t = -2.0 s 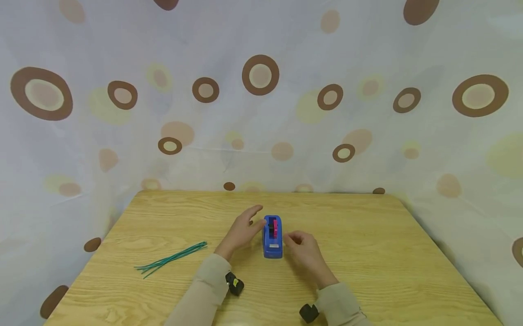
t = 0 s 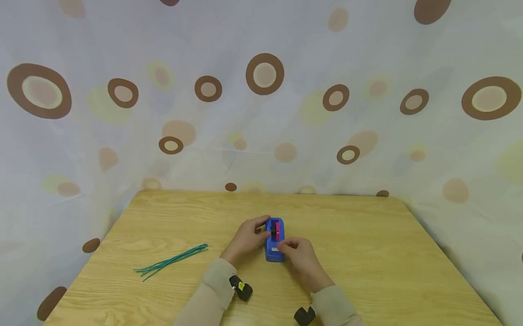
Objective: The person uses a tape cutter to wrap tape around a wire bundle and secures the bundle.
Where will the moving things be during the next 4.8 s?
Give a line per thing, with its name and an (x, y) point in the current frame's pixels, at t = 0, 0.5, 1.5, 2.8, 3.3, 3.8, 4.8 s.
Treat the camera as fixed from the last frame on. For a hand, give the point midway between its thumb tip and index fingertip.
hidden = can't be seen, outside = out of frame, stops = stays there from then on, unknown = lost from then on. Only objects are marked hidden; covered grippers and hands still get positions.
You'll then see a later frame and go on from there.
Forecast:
strip of clear tape: (277, 244) (277, 244) (276, 246) (278, 252) (279, 256) (278, 260) (280, 262)
right hand: (284, 242) (283, 241) (284, 247) (284, 258) (284, 263) (286, 268) (284, 274)

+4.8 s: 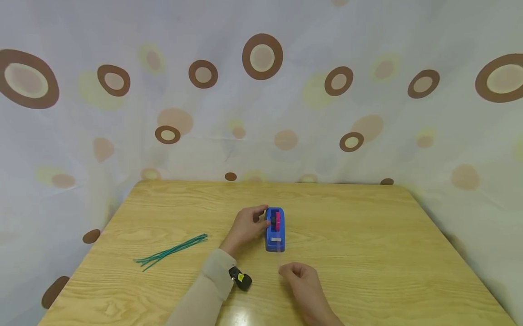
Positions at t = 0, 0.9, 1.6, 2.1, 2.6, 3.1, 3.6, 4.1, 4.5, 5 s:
bundle of green wires: (171, 251) (171, 251) (171, 251) (171, 251) (171, 251) (171, 251) (171, 251) (171, 251) (171, 251) (161, 260)
left hand: (274, 211) (270, 207) (244, 207) (228, 211) (209, 213) (195, 222) (189, 229) (188, 232) (187, 238) (185, 244)

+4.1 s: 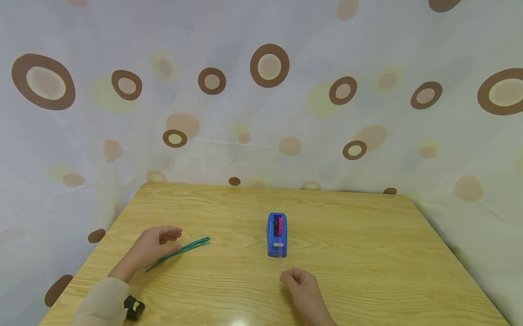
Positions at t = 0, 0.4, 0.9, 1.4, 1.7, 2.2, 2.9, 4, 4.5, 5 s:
bundle of green wires: (174, 254) (174, 254) (174, 252) (176, 250) (176, 250) (178, 249) (177, 250) (175, 251) (184, 255) (191, 263)
left hand: (192, 234) (190, 240) (188, 246) (187, 247) (186, 250) (186, 250) (186, 251) (188, 245) (199, 247) (208, 249)

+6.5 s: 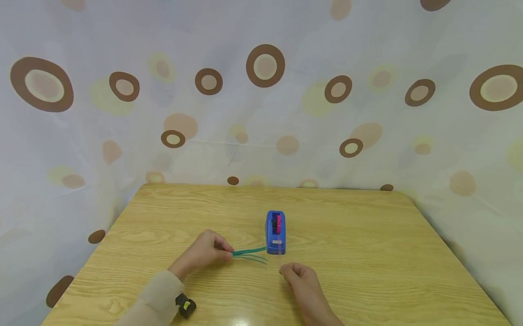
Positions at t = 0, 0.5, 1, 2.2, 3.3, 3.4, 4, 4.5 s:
bundle of green wires: (235, 254) (242, 255) (249, 256) (267, 257) (280, 260) stops
left hand: (240, 251) (248, 252) (253, 253) (270, 254) (282, 257) (282, 256) (281, 257) (278, 259)

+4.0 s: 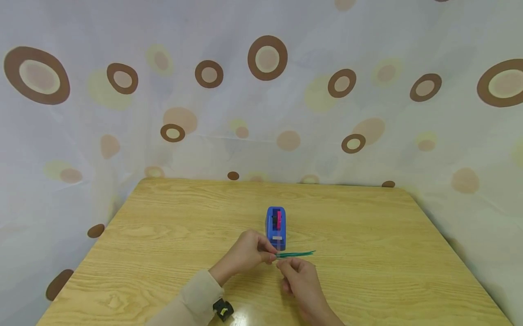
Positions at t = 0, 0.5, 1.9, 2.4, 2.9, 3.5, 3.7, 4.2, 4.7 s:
right hand: (282, 259) (282, 258) (282, 259) (283, 260) (283, 262) (280, 270) (282, 267) (286, 250) (289, 231)

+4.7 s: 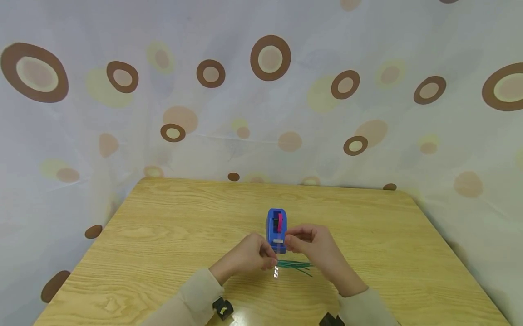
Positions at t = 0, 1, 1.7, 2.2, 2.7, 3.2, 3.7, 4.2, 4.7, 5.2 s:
right hand: (291, 234) (287, 237) (285, 251) (284, 258) stops

